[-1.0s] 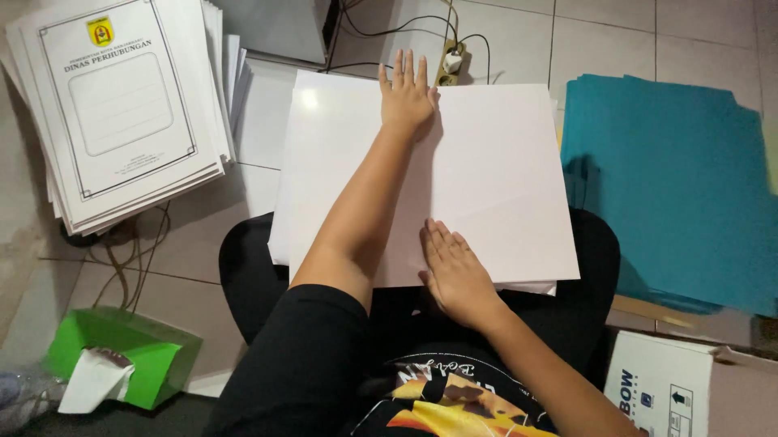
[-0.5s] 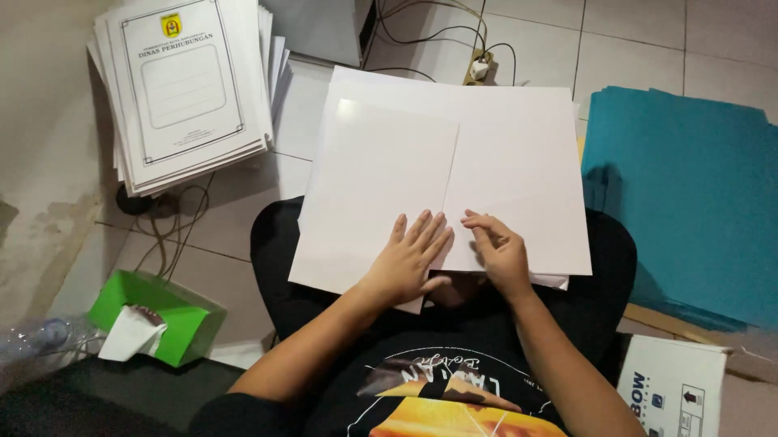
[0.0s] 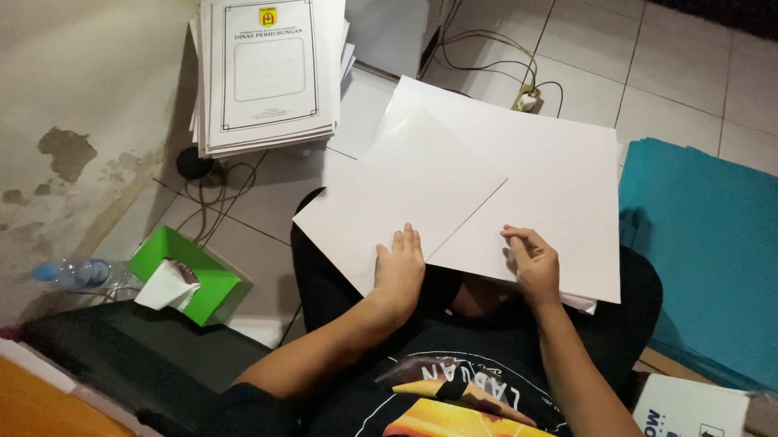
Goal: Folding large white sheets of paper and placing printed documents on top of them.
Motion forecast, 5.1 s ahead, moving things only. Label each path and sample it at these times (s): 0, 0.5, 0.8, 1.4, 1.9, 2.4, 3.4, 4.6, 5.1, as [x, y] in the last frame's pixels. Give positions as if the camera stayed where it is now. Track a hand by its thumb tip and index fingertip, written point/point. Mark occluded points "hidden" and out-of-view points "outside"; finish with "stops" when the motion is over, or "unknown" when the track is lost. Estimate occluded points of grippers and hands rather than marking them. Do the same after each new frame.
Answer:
white folder with printed cover: [401, 200] [450, 124] [350, 71] [263, 61] stops
large white folder sheet: [504, 194] [504, 194] [504, 194] [504, 194] [496, 190] [501, 191] [459, 161] [435, 182] [432, 175]
left hand: [410, 276]/[415, 234] [367, 200]/[382, 179] [286, 123]/[262, 104] [250, 114]/[219, 108] [481, 274]/[493, 228] [469, 259]/[486, 232] [452, 217]/[463, 199] [463, 181]/[467, 157] [487, 176]/[480, 150]
right hand: [512, 238]/[503, 235] [467, 236]/[485, 211] [420, 148]/[420, 130] [319, 105]/[343, 88] [549, 206]/[558, 188] [627, 260]/[631, 249] [477, 228]/[491, 201] [483, 121]/[499, 104] [480, 239]/[487, 211]

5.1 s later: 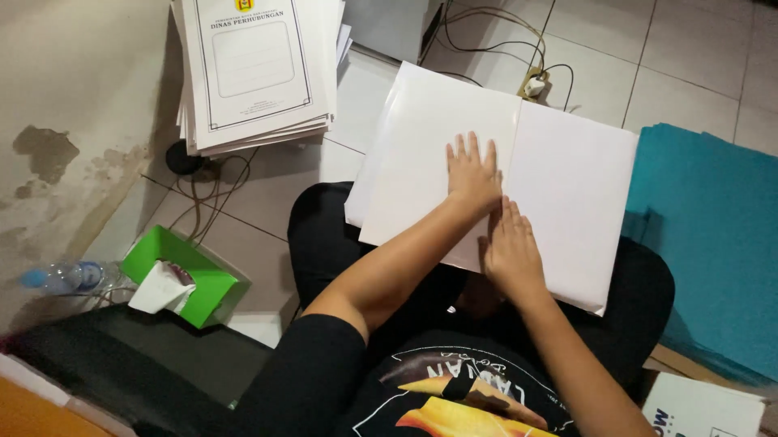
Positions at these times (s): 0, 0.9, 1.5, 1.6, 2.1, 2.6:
large white folder sheet: [438, 168] [435, 176] [436, 170] [437, 172] [423, 185] [455, 151]
left hand: [498, 172]/[491, 144] [502, 85]/[505, 72] [508, 118]/[518, 96] [499, 168]/[514, 142] [465, 320]/[490, 259] [447, 225]/[464, 197]
right hand: [491, 240]/[499, 211] [502, 137]/[514, 107] [481, 239]/[494, 210] [495, 229]/[503, 205] [485, 178]/[493, 153] [588, 150]/[579, 142]

